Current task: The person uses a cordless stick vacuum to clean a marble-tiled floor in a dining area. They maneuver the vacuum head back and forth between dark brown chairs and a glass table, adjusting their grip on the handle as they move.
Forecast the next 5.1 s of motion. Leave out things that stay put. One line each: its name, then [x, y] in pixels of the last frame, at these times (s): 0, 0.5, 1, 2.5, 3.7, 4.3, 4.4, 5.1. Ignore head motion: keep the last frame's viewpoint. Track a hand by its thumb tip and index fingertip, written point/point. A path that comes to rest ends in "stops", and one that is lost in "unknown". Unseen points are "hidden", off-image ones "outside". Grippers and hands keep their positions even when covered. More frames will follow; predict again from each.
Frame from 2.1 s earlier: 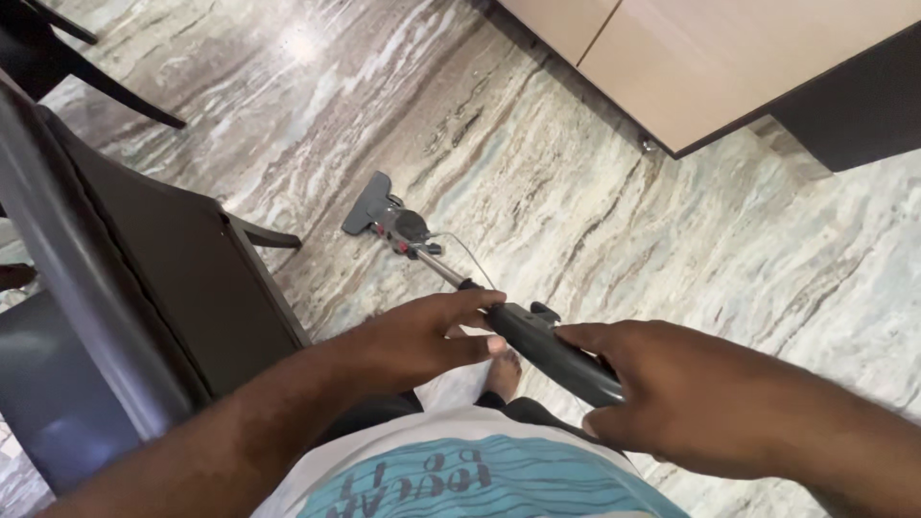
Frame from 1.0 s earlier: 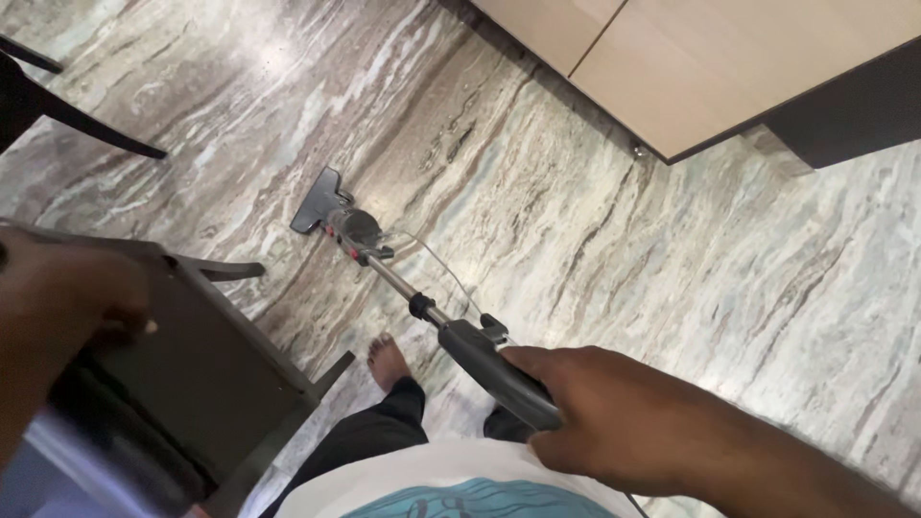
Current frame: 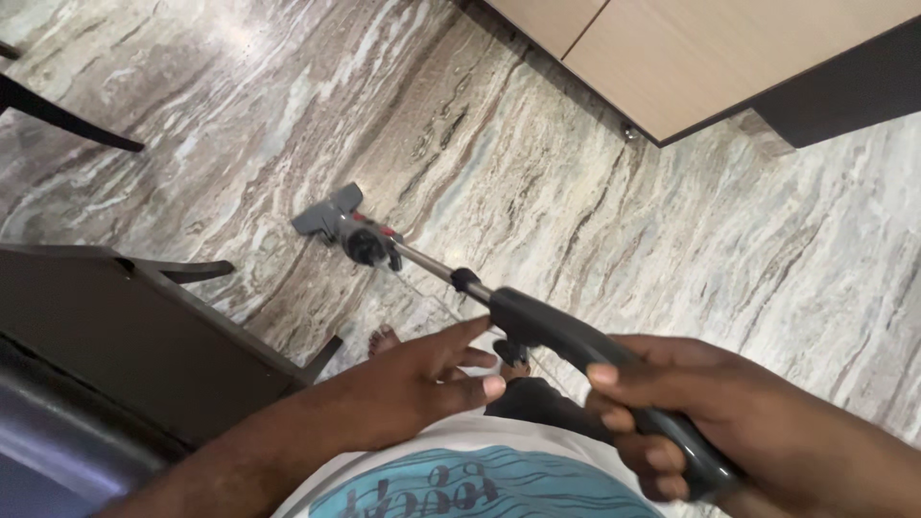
gray stick vacuum: [463, 281] [446, 296] [400, 272] [488, 330] [485, 288] [476, 279] [463, 299] [427, 273]
left hand: [500, 382]/[495, 323] [484, 355]/[498, 347] [473, 345]/[468, 308] [603, 356]/[592, 402] [483, 388]/[468, 376] [479, 420]/[447, 413] [452, 452]/[435, 434] [398, 412]/[393, 395]
right hand: [605, 370]/[609, 390] [556, 402]/[578, 425] [489, 359]/[488, 362] [580, 391]/[581, 444] [592, 414]/[544, 388] [522, 357]/[496, 320] [511, 374]/[479, 335] [435, 359]/[412, 335]

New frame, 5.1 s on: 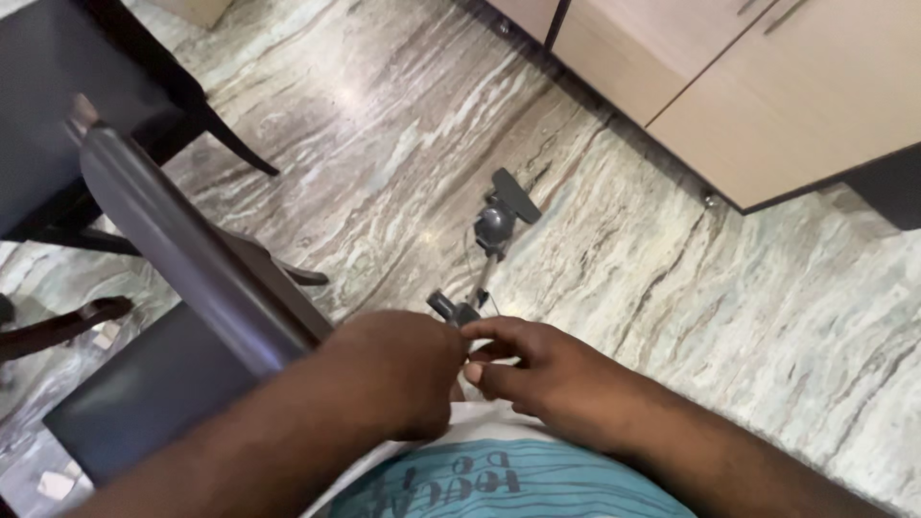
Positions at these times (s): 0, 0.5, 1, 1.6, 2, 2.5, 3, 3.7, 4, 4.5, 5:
gray stick vacuum: [476, 292] [473, 254] [414, 251] [405, 213] [464, 205] [524, 195] [473, 167] [495, 190] [546, 174] [608, 180] [669, 208]
left hand: [420, 409]/[421, 395] [444, 358]/[431, 331] [392, 341]/[405, 315] [431, 291]/[461, 279] [478, 214]/[481, 216] [492, 259]/[484, 260] [367, 178]/[381, 177] [486, 219]/[490, 187] [586, 247]/[569, 230] [658, 320]/[641, 275] [722, 223]/[668, 192]
right hand: [462, 370]/[450, 345] [445, 329]/[444, 300] [398, 345]/[399, 282] [433, 310]/[418, 245] [470, 243]/[465, 196] [497, 237]/[513, 213] [435, 258]/[439, 212] [505, 180]/[480, 237] [557, 188]/[535, 219] [634, 221]/[622, 236] [749, 228]/[702, 251]

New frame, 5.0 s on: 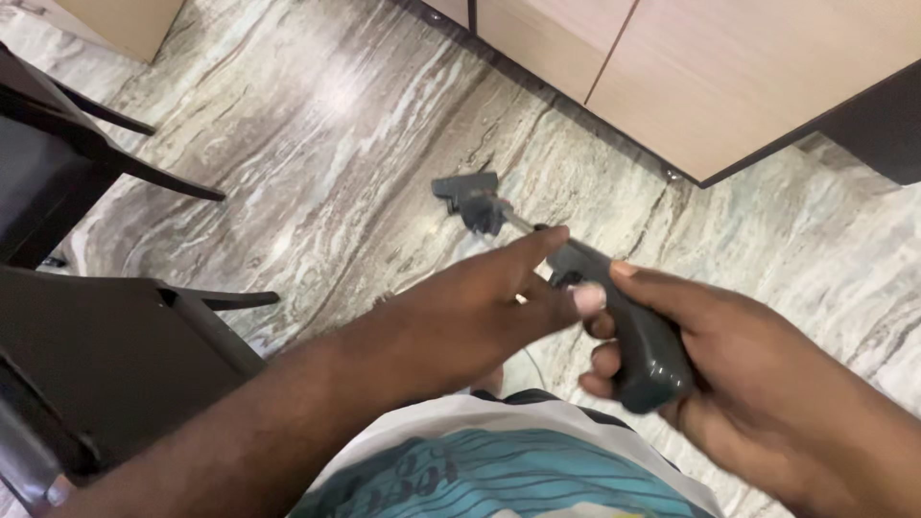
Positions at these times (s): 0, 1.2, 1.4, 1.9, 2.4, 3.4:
gray stick vacuum: [561, 253] [532, 153] [536, 150] [554, 136] [553, 197] [521, 237]
left hand: [587, 297]/[555, 240] [562, 212]/[545, 204] [557, 218]/[537, 212] [578, 242]/[551, 221] [576, 258]/[560, 240] [585, 331]/[582, 276]
right hand: [638, 272]/[600, 294] [574, 200]/[551, 214] [566, 198]/[547, 213] [623, 181]/[622, 222] [650, 306]/[656, 260] [631, 360]/[614, 314]

